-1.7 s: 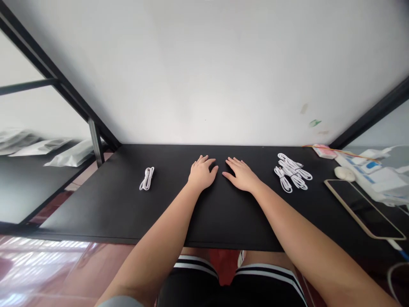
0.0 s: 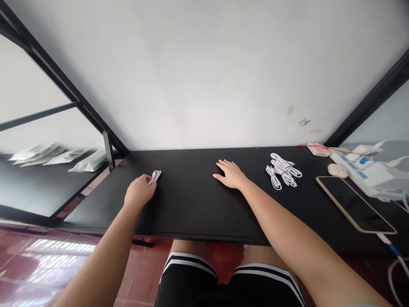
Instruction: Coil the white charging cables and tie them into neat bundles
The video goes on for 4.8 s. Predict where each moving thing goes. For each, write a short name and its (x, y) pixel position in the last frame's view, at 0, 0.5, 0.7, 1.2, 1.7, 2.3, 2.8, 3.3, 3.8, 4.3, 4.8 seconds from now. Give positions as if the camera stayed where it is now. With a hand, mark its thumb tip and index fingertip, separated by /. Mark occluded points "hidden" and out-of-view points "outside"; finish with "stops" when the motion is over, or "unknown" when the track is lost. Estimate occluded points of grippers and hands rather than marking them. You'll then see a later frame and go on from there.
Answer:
white charging cable: (154, 178) (159, 175) (164, 171) (214, 156) (220, 161) (220, 161) (222, 159) (226, 157) (228, 156) (225, 158) (222, 159)
left hand: (154, 183)/(152, 181) (162, 180)/(157, 178) (166, 176)/(164, 177) (217, 158)/(216, 158) (218, 163)/(218, 162) (220, 164)/(221, 165) (218, 164)/(217, 165) (211, 166)/(210, 167) (213, 166)/(213, 167) (222, 160)/(224, 163) (221, 158)/(223, 165)
right hand: (214, 174)/(216, 164) (214, 174)/(215, 164) (214, 175)/(215, 164) (216, 163)/(215, 159) (220, 165)/(218, 161) (220, 168)/(218, 166) (221, 164)/(219, 164) (223, 161)/(227, 163) (224, 158)/(228, 163) (223, 157)/(223, 167) (223, 156)/(221, 166)

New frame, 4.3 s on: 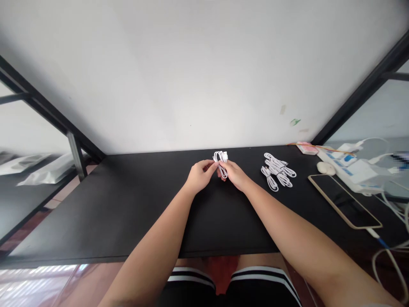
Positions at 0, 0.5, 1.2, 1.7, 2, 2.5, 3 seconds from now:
white charging cable: (221, 162) (218, 163) (215, 160) (214, 155) (214, 159) stops
left hand: (218, 164)/(219, 167) (216, 162)/(218, 169) (198, 155)/(203, 154) (184, 150)/(188, 143) (189, 151)/(194, 145) (195, 155)/(202, 153) (197, 152)/(201, 150)
right hand: (219, 160)/(219, 171) (219, 160)/(217, 171) (237, 150)/(226, 154) (248, 147)/(238, 146) (242, 148)/(230, 150) (239, 149)/(227, 152) (234, 151)/(230, 148)

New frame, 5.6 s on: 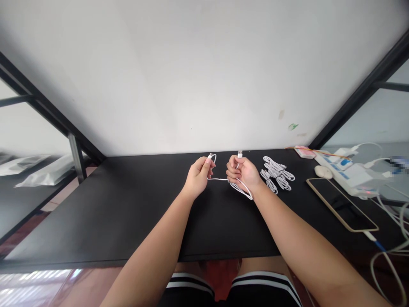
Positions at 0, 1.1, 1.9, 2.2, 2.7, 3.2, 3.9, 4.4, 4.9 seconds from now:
white charging cable: (227, 180) (234, 179) (213, 167) (215, 166) (208, 166) (188, 161) (200, 159) (210, 163) (212, 165)
small twist tie: hidden hidden hidden hidden hidden (210, 178) (211, 172) (215, 168) (215, 170)
left hand: (210, 159)/(214, 167) (226, 176)/(219, 184) (209, 159)/(203, 165) (226, 172)/(219, 167) (223, 167)/(218, 168) (199, 155)/(199, 169) (205, 158)/(205, 167) (217, 166)/(214, 174) (210, 161)/(216, 173)
right hand: (235, 160)/(236, 166) (245, 150)/(241, 156) (228, 157)/(221, 165) (231, 156)/(223, 161) (213, 176)/(210, 175) (214, 180)/(211, 178) (215, 171)/(214, 173) stops

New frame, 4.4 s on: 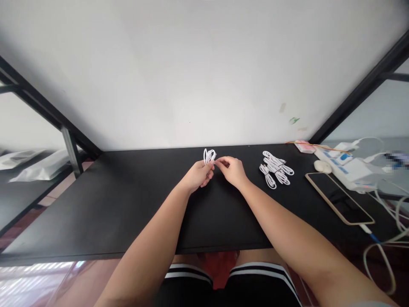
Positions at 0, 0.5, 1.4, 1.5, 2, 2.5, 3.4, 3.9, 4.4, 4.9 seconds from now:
white charging cable: (209, 158) (211, 159) (213, 159) (212, 159) (215, 159) (215, 157) (216, 160) (218, 163) (220, 163) (217, 161)
left hand: (215, 160)/(212, 169) (208, 155)/(214, 167) (213, 160)/(212, 170) (213, 160)/(213, 170) (216, 164)/(214, 173) (211, 157)/(214, 168) (215, 160)/(210, 161) (218, 164)/(213, 166) (216, 163)/(211, 165) (219, 165)/(210, 165)

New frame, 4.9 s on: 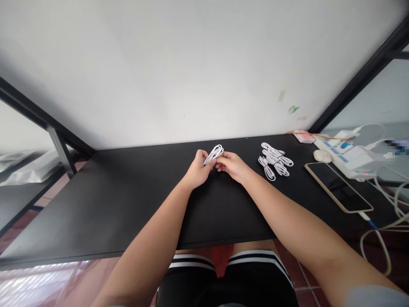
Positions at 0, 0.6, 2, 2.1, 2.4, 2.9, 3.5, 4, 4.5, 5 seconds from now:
left hand: (216, 160)/(208, 160) (207, 156)/(203, 158) (212, 156)/(208, 150) (212, 155)/(211, 151) (214, 157)/(214, 152) (213, 157)/(206, 155) (214, 159)/(211, 158) (216, 160)/(212, 154) stops

